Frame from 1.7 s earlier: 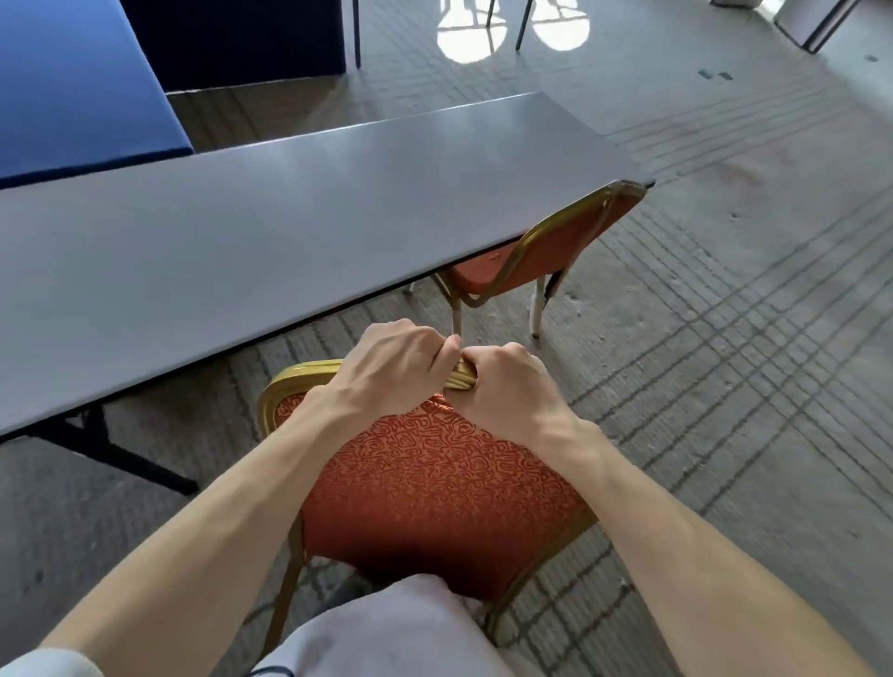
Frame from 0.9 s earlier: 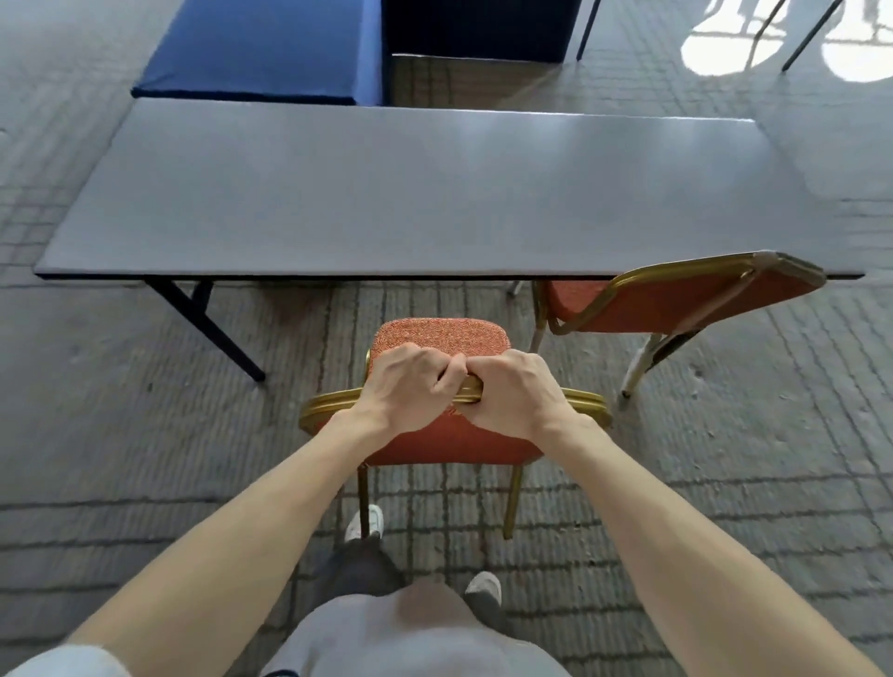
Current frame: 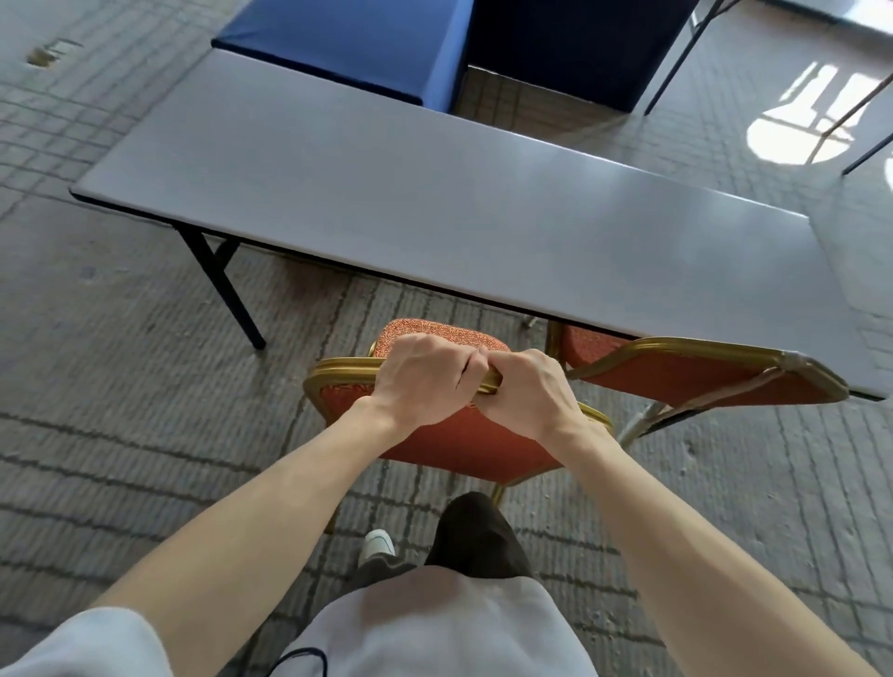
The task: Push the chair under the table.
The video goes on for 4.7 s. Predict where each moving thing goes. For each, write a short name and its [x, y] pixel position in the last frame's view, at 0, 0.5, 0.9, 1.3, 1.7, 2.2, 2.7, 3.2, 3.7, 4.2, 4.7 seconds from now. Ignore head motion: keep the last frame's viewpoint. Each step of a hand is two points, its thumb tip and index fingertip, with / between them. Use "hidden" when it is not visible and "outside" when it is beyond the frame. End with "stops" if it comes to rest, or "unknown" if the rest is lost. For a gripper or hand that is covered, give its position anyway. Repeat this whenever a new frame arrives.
red banquet chair with gold frame: [446, 426] [509, 346] [542, 301] [536, 279] [527, 292] [515, 297] [476, 357] [476, 357] [476, 357] hidden hidden
left hand: [477, 343]/[456, 378] [530, 297]/[511, 331] [552, 252]/[534, 282] [556, 228]/[535, 252] [552, 247]/[530, 275] [534, 265]/[517, 289] [513, 229]/[503, 244] [342, 99]/[341, 117] outside outside outside
right hand: [476, 384]/[476, 379] [525, 331]/[523, 332] [544, 285]/[542, 287] [548, 264]/[549, 267] [549, 275]/[545, 280] [531, 298]/[527, 290] [523, 258]/[524, 257] [371, 140]/[371, 122] outside outside outside

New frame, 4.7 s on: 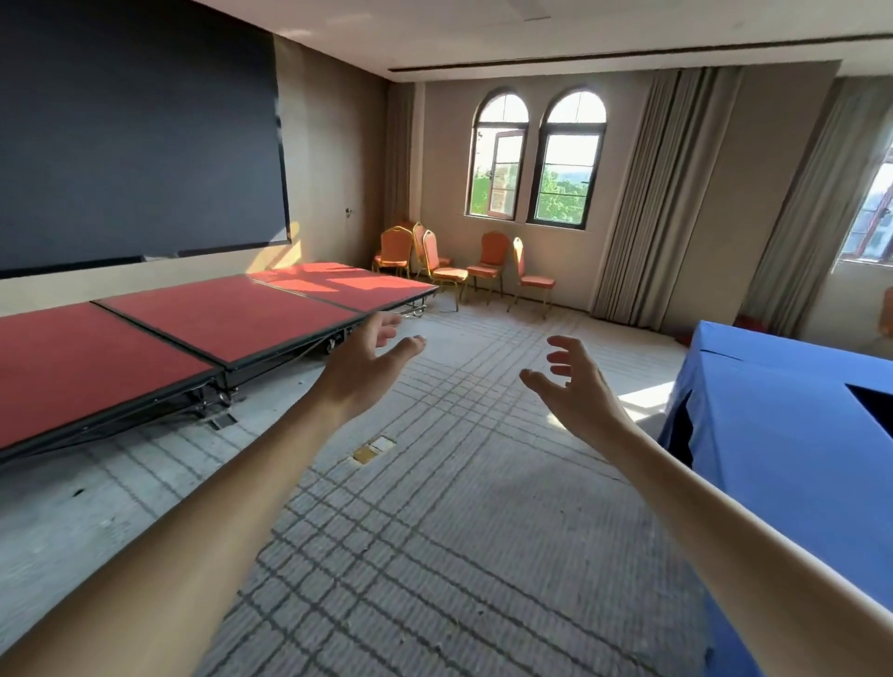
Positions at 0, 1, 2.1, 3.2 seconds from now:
left hand: [423, 333]/[410, 314] [421, 193]/[425, 198] [431, 206]/[431, 208] [453, 208]/[453, 210]
right hand: [521, 371]/[545, 339] [451, 207]/[458, 208] [449, 212]/[454, 211] [472, 213]/[474, 211]

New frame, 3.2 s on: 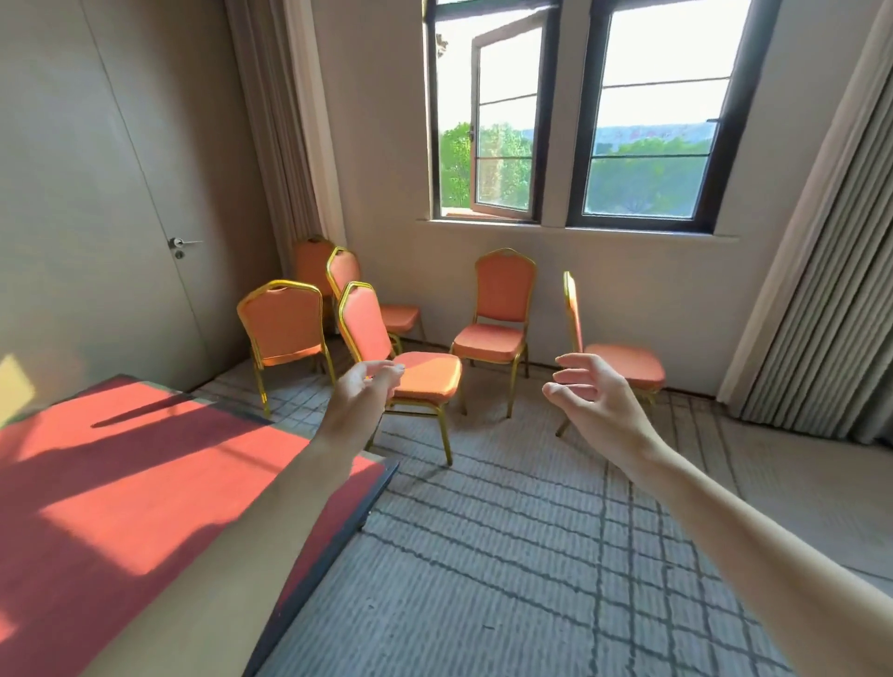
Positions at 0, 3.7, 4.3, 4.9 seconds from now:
red banquet chair with gold frame: [393, 360] [423, 349] [448, 355] [482, 373]
left hand: [400, 365]/[404, 368] [420, 257]/[416, 263] [455, 254]/[452, 261] [496, 263]/[497, 270]
right hand: [545, 385]/[555, 360] [407, 260]/[410, 262] [448, 260]/[452, 264] [489, 269]/[487, 271]

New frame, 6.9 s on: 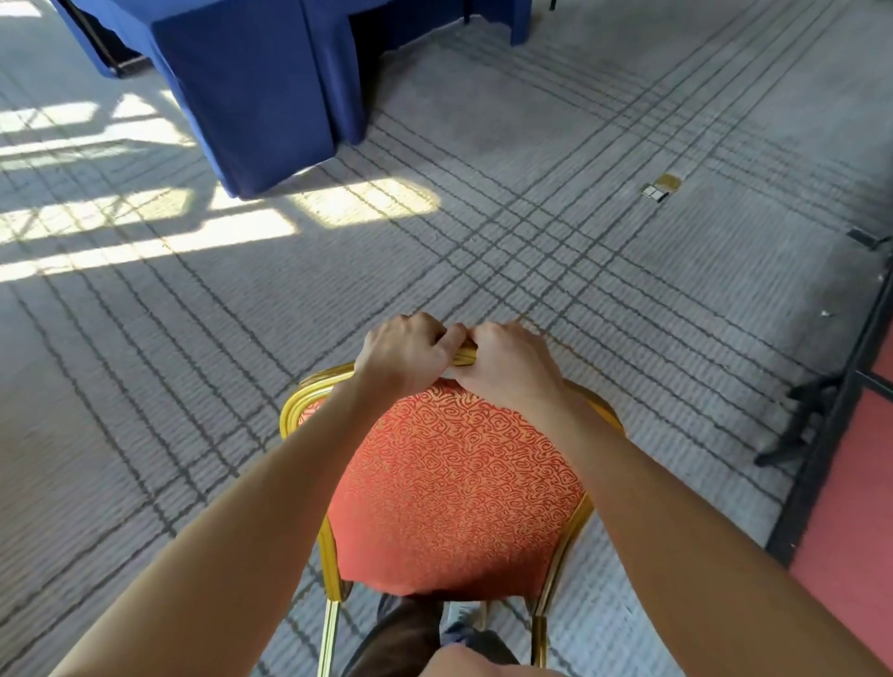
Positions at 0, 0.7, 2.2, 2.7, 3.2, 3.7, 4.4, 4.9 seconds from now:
red banquet chair with gold frame: [449, 482] [523, 217] [609, 13] outside outside outside outside outside
left hand: [455, 326]/[453, 338] [558, 123]/[528, 155] outside outside outside outside outside outside
right hand: [436, 359]/[471, 358] [544, 165]/[558, 170] outside outside outside outside outside outside

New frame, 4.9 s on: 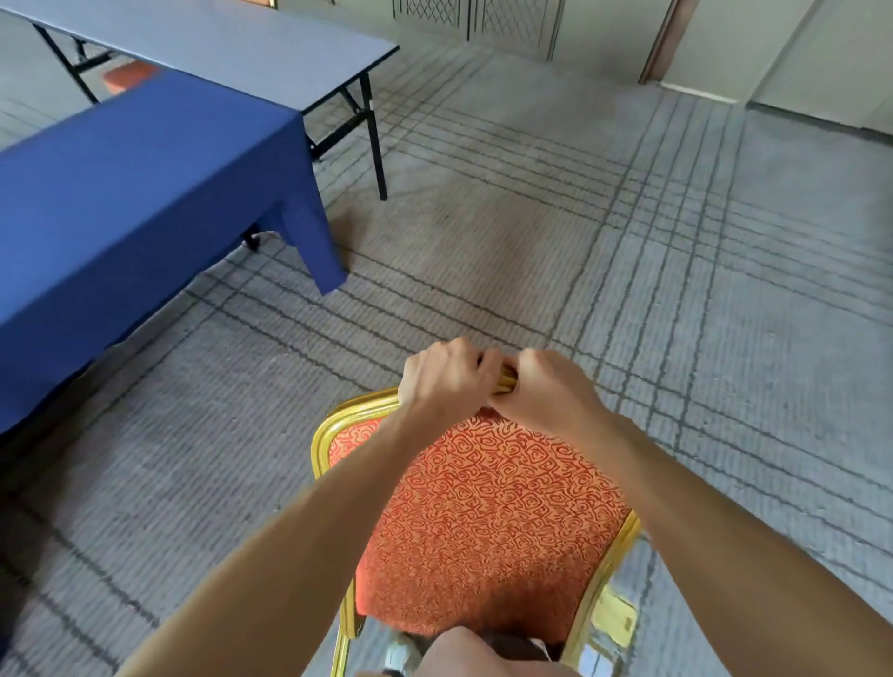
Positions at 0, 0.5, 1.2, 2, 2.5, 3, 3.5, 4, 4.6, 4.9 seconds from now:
red banquet chair with gold frame: [481, 516] [517, 312] [530, 191] [524, 87] [530, 18] [520, 11] outside outside outside outside
left hand: [492, 345]/[472, 379] [518, 232]/[493, 259] [537, 129]/[523, 152] [535, 16]/[521, 47] outside outside outside outside outside outside
right hand: [480, 384]/[511, 390] [524, 280]/[545, 277] [538, 157]/[551, 157] [526, 38]/[538, 42] outside [523, 11]/[530, 13] outside outside outside outside

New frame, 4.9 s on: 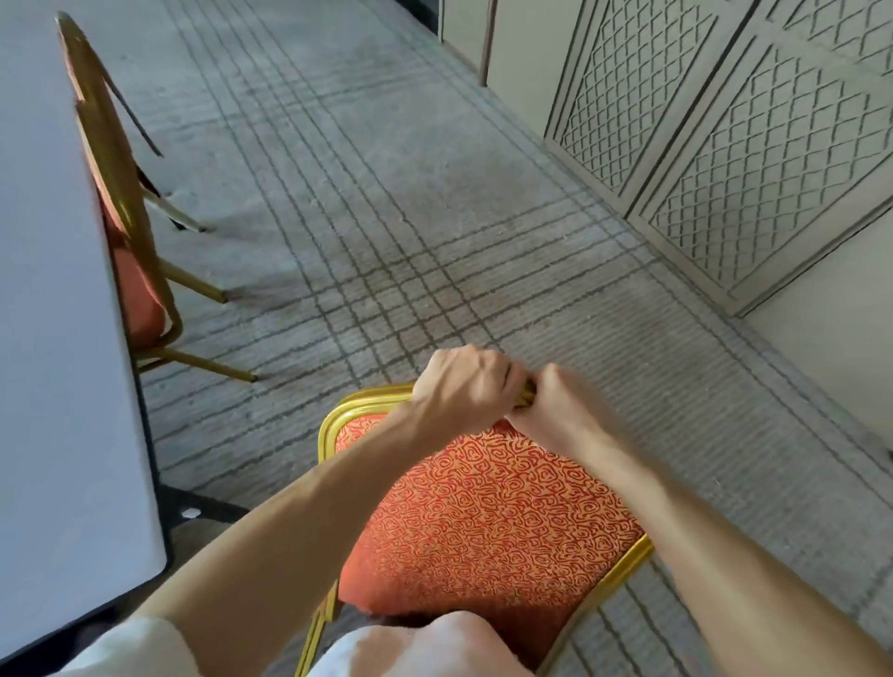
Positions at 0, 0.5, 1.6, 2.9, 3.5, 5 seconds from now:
red banquet chair with gold frame: [481, 516] [397, 316] [458, 209] [254, 182] [186, 213] [142, 271]
left hand: [521, 366]/[489, 386] [359, 231]/[343, 269] [406, 165]/[433, 193] [112, 155]/[158, 183] [125, 204]/[169, 218] [88, 261]/[131, 275]
right hand: [507, 400]/[525, 407] [374, 267]/[387, 269] [432, 186]/[426, 190] [169, 175]/[167, 181] [171, 212]/[170, 210] [131, 264]/[126, 273]

